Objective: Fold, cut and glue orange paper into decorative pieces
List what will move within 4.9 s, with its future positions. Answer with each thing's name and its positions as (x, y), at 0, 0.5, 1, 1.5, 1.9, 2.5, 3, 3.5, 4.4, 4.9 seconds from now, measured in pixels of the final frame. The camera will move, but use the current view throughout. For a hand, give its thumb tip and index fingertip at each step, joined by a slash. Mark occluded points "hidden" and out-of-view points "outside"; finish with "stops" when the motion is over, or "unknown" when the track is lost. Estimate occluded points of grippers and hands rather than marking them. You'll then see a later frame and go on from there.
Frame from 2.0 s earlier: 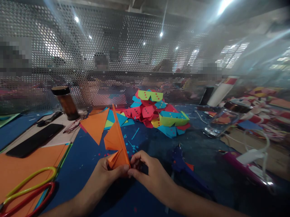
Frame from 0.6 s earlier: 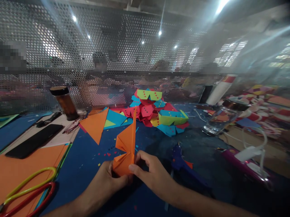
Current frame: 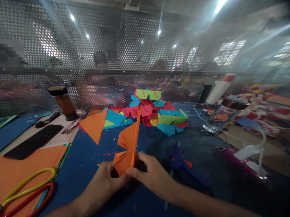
folded orange paper glasses: (129, 148) (132, 147) (134, 147) (134, 148) (133, 149) (134, 148) (133, 151) (133, 152) (135, 149) (136, 149)
left hand: (133, 175)/(126, 181) (137, 177)/(132, 179) (136, 175)/(131, 182) (140, 183)/(136, 182) (139, 185)/(133, 183) (137, 175)/(134, 178) (137, 176)/(131, 182) (136, 174)/(129, 186) (135, 174)/(127, 185) (135, 174)/(125, 187)
right hand: (126, 170)/(127, 164) (129, 165)/(128, 161) (128, 170)/(126, 169) (132, 161)/(136, 174) (134, 157)/(138, 168) (134, 155)/(136, 164) (134, 155)/(135, 164) (135, 152)/(139, 166) (138, 150)/(142, 165) (138, 150)/(141, 164)

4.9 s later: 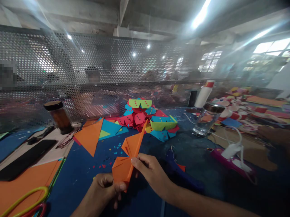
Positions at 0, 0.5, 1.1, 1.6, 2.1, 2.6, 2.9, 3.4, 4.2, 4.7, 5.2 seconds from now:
folded orange paper glasses: (129, 156) (123, 171) (115, 191) (115, 200) (116, 200) (114, 205) (113, 203) (116, 204) (117, 207) stops
left hand: (129, 182)/(120, 198) (112, 161)/(118, 169) (121, 166)/(121, 174) (127, 173)/(124, 185) (126, 172)/(124, 183) (124, 173)/(124, 186) (119, 171)/(123, 181) (128, 172)/(126, 181) (124, 170)/(121, 182) (123, 170)/(121, 184) (123, 168)/(120, 185)
right hand: (130, 157)/(135, 171) (126, 166)/(133, 179) (120, 195)/(131, 205) (123, 170)/(123, 171) (123, 172)/(125, 175) (126, 175)/(121, 175) (128, 172)/(120, 172) (125, 171)/(121, 171) (125, 171)/(127, 173) (125, 173)/(127, 178) (125, 175)/(129, 182)

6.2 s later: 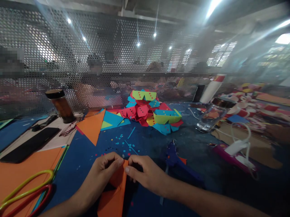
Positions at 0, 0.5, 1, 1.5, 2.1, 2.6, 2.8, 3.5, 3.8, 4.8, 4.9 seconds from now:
folded orange paper glasses: (116, 191) (117, 192) (120, 191) (127, 184) (125, 186) (125, 182) (127, 181) (127, 177) (128, 177) (120, 157) (118, 154)
left hand: (124, 158)/(121, 170) (130, 163)/(122, 170) (125, 157)/(120, 168) (120, 151)/(114, 163) (121, 150)/(113, 164) (120, 151)/(115, 160) (121, 151)/(115, 160) (120, 150)/(115, 161) (119, 150)/(114, 161) (111, 142)/(108, 150) (110, 140)/(107, 146)
right hand: (125, 170)/(130, 176) (124, 176)/(129, 179) (126, 180)/(130, 183) (126, 167)/(131, 173) (125, 169)/(129, 176) (125, 169)/(129, 175) (127, 168)/(132, 174) (126, 165)/(132, 171) (126, 165)/(132, 170) (133, 144)/(128, 154) (134, 143)/(128, 146)

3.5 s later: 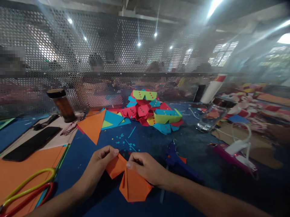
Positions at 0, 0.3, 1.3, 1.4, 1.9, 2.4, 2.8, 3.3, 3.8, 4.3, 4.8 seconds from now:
folded orange paper glasses: (128, 176) (128, 175) (121, 156) (119, 153) (112, 146) (115, 147) (116, 148) (116, 149) (117, 149) (117, 136) (113, 139)
left hand: (121, 149)/(115, 159) (120, 149)/(115, 160) (112, 141)/(108, 149) (111, 139)/(108, 146) (105, 135)/(104, 135) (106, 139)/(105, 135) (106, 138)/(106, 138) (106, 140)/(106, 140) (105, 136)/(107, 140) (111, 142)/(109, 142) (114, 144)/(113, 145)
right hand: (126, 164)/(133, 170) (127, 164)/(132, 169) (133, 143)/(129, 153) (135, 142)/(129, 146) (129, 141)/(126, 142) (131, 138)/(131, 146) (131, 140)/(131, 147) (131, 141)/(131, 146) (130, 142)/(130, 145) (133, 139)/(130, 139) (131, 150)/(121, 147)

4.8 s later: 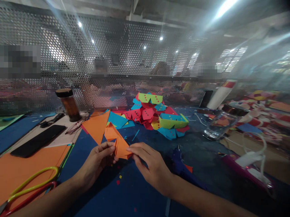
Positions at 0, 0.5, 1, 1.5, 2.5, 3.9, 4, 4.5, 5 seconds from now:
folded orange paper glasses: (118, 142) (128, 151) (128, 155) (128, 162) (125, 141) (114, 136) (115, 136) (114, 139) (114, 140)
blue hot glue gun: (179, 164) (179, 164) (179, 164) (179, 164) (183, 170) (144, 142) (143, 144) (143, 147) (141, 149)
left hand: (118, 148)/(117, 148) (121, 151)/(121, 159) (121, 153)/(121, 141) (124, 156)/(127, 158) (112, 142)/(111, 145) (103, 134)/(102, 140) stops
right hand: (136, 155)/(125, 151) (139, 151)/(133, 152) (135, 151)/(128, 150) (133, 152)/(128, 153) (192, 179)/(186, 169) (136, 146)/(136, 146) (137, 149)/(139, 146) (137, 153)/(137, 154) (135, 152)/(144, 158)

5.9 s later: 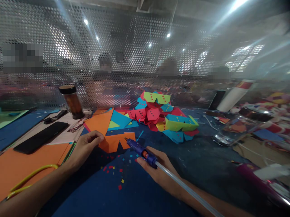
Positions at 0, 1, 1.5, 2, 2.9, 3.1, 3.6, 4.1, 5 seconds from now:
folded orange paper glasses: (117, 142) (118, 143) (117, 142) (111, 134) (113, 137) (112, 137) (117, 140) (122, 146) (122, 146)
blue hot glue gun: (144, 154) (143, 153) (144, 152) (151, 148) (152, 159) (152, 158) (157, 154) (155, 159) (152, 159)
left hand: (105, 136)/(103, 142) (106, 137)/(103, 143) (105, 137)/(103, 142) (99, 132)/(97, 136) (100, 133)/(99, 136) (100, 133)/(98, 137) (105, 137)/(103, 141) (109, 140)/(106, 146) (109, 140)/(106, 146)
right hand: (139, 158)/(149, 165) (138, 158)/(149, 164) (138, 157)/(148, 164) (143, 157)/(147, 160) (148, 168)/(158, 175) (148, 168)/(158, 175) (149, 164)/(152, 161) (147, 165)/(160, 171) (147, 164)/(160, 169)

